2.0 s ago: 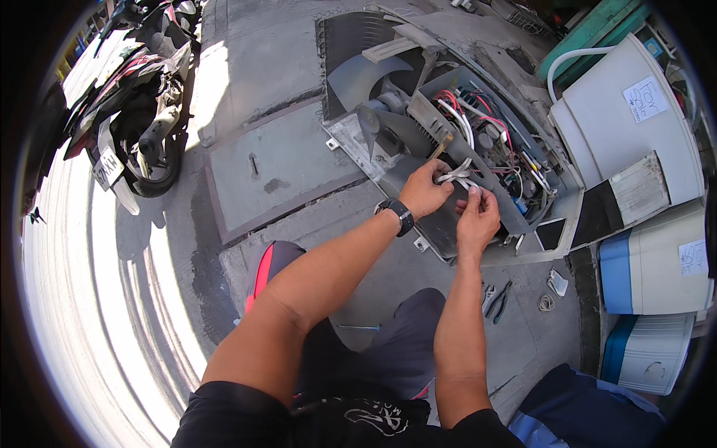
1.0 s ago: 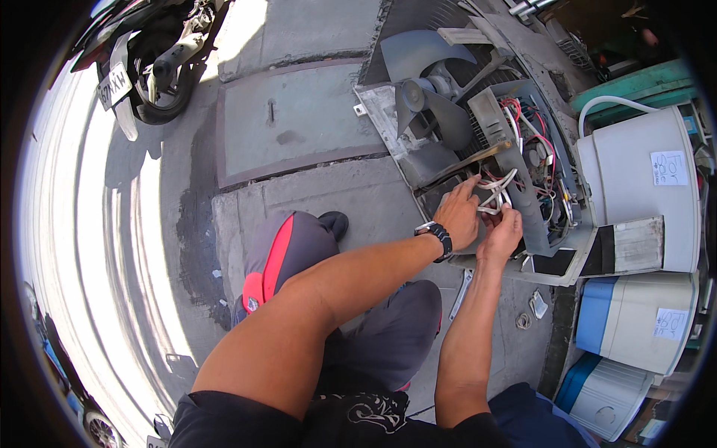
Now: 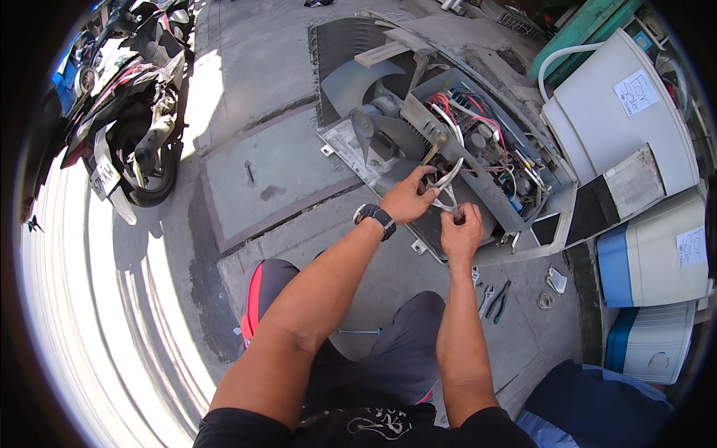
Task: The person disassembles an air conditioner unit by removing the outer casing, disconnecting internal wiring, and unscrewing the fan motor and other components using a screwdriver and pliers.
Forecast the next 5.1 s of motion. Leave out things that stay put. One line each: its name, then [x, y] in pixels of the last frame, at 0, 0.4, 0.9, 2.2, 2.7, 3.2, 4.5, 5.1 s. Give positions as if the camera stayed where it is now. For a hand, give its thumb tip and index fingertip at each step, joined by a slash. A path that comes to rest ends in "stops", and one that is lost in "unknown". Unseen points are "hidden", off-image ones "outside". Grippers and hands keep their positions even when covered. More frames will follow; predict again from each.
white wire bundle: [445, 187] [442, 180] [433, 187] [439, 166] [451, 135] [451, 135] [451, 135] hidden
small gray-brown felt sheet: [431, 224] [431, 224] [431, 224] [470, 227] [477, 237] [484, 238] [468, 228] [478, 251]
left hand: [432, 197]/[431, 172] [400, 203]/[419, 168] [408, 218]/[409, 183] [436, 192]/[424, 167] [482, 189]/[450, 159] [486, 158]/[452, 130] [493, 168]/[446, 136] [476, 178]/[444, 150]
right hand: [452, 212]/[459, 217] [441, 214]/[450, 205] [417, 228]/[425, 217] [466, 243]/[488, 236] [463, 239]/[482, 233] [472, 256]/[493, 254] [478, 248]/[460, 257] [455, 279]/[454, 280]

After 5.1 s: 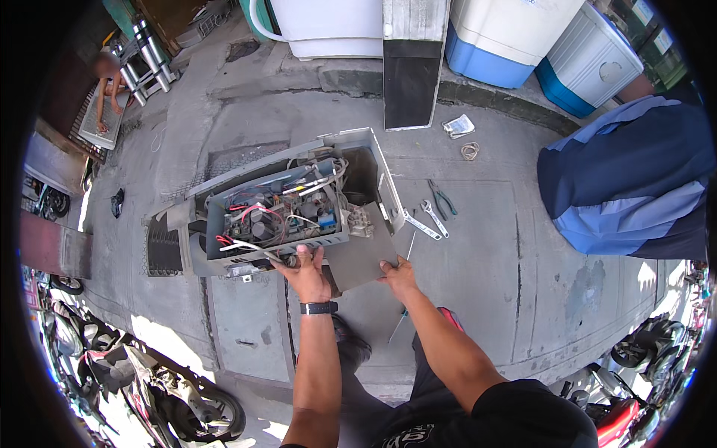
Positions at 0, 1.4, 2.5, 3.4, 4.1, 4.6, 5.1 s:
gray metal electrical control box: [277, 215] [270, 218] [286, 234] [278, 239] [278, 249] [282, 214] [282, 214]
small gray-brown felt sheet: [362, 255] [456, 273] [509, 147] stops
long gray-brown felt wrap: [360, 177] [360, 177] [370, 186] [381, 201] [375, 209] [359, 220] [359, 224]
left hand: [300, 246]/[272, 248] [306, 351]/[278, 330] [338, 257]/[336, 258] [322, 273]/[323, 268] [321, 282]/[320, 278] [339, 157]/[334, 145] [383, 136]/[371, 141]
right hand: [382, 263]/[385, 258] [500, 289]/[502, 282] [362, 191]/[377, 164] [383, 189]/[388, 187] [364, 206]/[371, 209] [357, 213]/[357, 219] [358, 218]/[356, 227]

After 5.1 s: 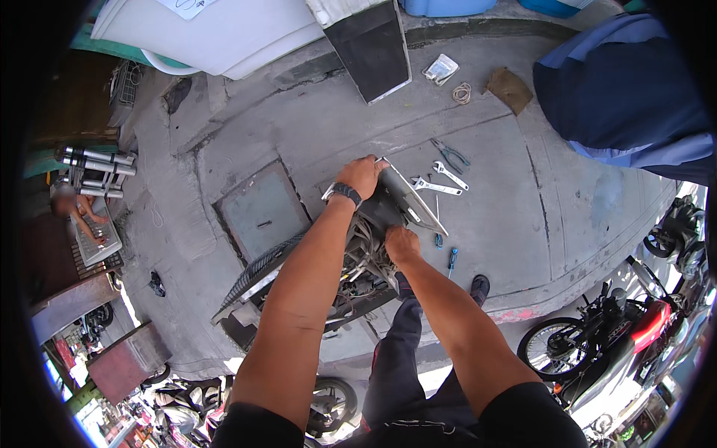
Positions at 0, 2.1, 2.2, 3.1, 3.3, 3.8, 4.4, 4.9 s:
long gray-brown felt wrap: [387, 215] [527, 136] [529, 128] [525, 108] stops
left hand: [385, 163]/[373, 165] [416, 414]/[410, 410] [415, 415]/[409, 410] [398, 350]/[393, 343] [404, 327]/[399, 318] [437, 324]/[432, 320] [441, 426]/[432, 425] [441, 365]/[435, 364]
right hand: [390, 235]/[391, 239] [590, 107]/[594, 111] [590, 100]/[594, 104] [521, 283]/[518, 283] [503, 291]/[501, 292] [477, 317]/[473, 318] [530, 389]/[528, 384] [533, 363]/[532, 359]

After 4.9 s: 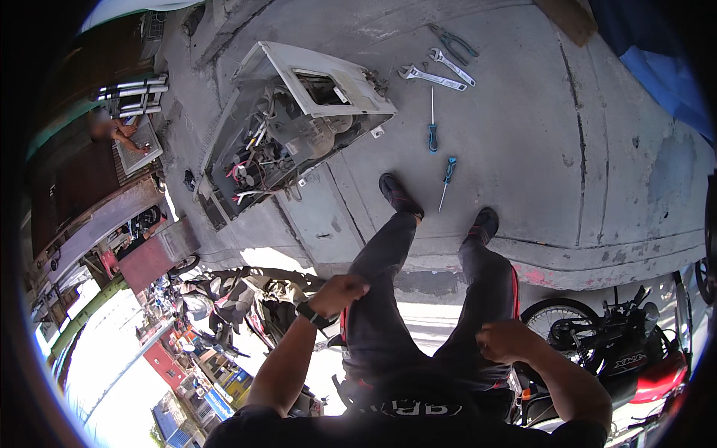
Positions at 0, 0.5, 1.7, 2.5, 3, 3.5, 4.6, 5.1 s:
round slotted felt cap: hidden [319, 141] [328, 143] [320, 135] [322, 141] [327, 138] [338, 150] [357, 150]
left hand: [362, 291]/[362, 289] [320, 135]/[320, 144] [321, 136]/[324, 141] [316, 136]/[316, 136] [314, 141]/[314, 141] [325, 139]/[332, 135] [362, 136]/[366, 128] [387, 149]/[391, 143]
right hand: [483, 349]/[487, 341] [503, 123]/[502, 120] [344, 107]/[344, 98] [338, 120]/[340, 110] [342, 131]/[341, 121] [338, 132]/[340, 116] [341, 144]/[338, 121] [360, 154]/[359, 134]

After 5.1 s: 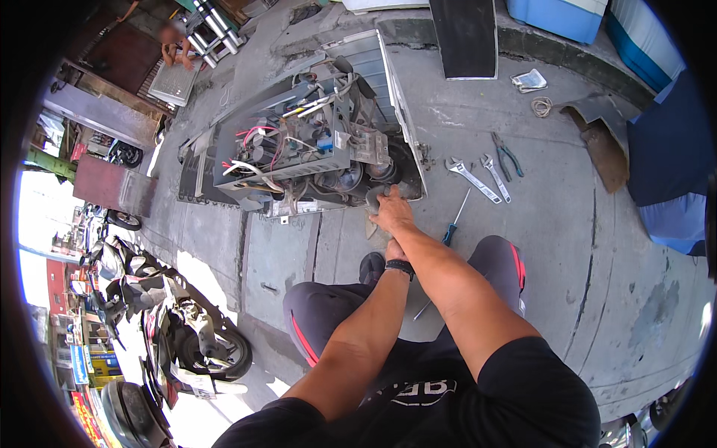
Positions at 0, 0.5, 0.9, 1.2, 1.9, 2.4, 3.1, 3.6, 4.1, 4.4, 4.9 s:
white wire bundle: [289, 196] [289, 196] [289, 196] [283, 194] [259, 194] [252, 202] [256, 191] [255, 192] [254, 190] [259, 191] [266, 193]
round slotted felt cap: [378, 207] [440, 221] [602, 115] [606, 129] stops
left hand: [400, 227]/[407, 223] [453, 256]/[445, 258] [400, 211]/[390, 205] [320, 185]/[314, 191] [295, 188]/[287, 182] [280, 189]/[274, 182] [281, 185]/[275, 178] [281, 188]/[274, 180] [284, 188]/[282, 177] [293, 190]/[283, 180] [284, 192]/[274, 185]
right hand: [376, 215]/[385, 195] [458, 211]/[471, 214] [602, 123]/[607, 135] [485, 184]/[491, 171] [407, 148]/[427, 139] [348, 147]/[364, 146] [330, 129]/[345, 125] [350, 153]/[357, 135] [358, 161]/[366, 143] [349, 196]/[354, 177] [307, 214]/[314, 186]

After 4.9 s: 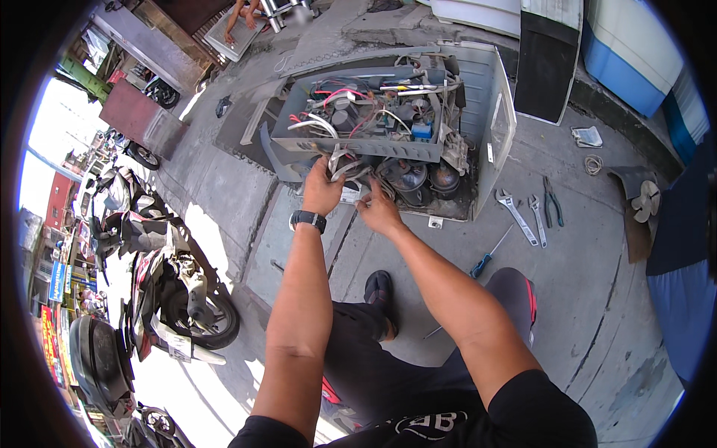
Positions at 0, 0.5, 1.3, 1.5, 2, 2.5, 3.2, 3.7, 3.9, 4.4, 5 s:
white wire bundle: [345, 166] [348, 161] [346, 164] [349, 163] [349, 174] [356, 173] [389, 157] [402, 136] [403, 139] [391, 162] [361, 170]
left hand: [346, 173]/[337, 162] [342, 173]/[337, 160] [341, 175]/[337, 161] [343, 175]/[339, 162] [352, 191]/[353, 173] [363, 190]/[360, 180] [394, 188]/[384, 178] [433, 168]/[420, 161] [434, 168]/[419, 160] [415, 197]/[410, 189] [360, 202]/[353, 197]
right hand: [360, 203]/[374, 177] [379, 195]/[385, 178] [380, 174]/[377, 162] [370, 200]/[373, 183] [372, 239]/[383, 211] [375, 223]/[380, 203] [420, 191]/[427, 187] [435, 190]/[436, 182] [433, 193]/[433, 184] [416, 215]/[419, 205] [385, 231]/[386, 208]

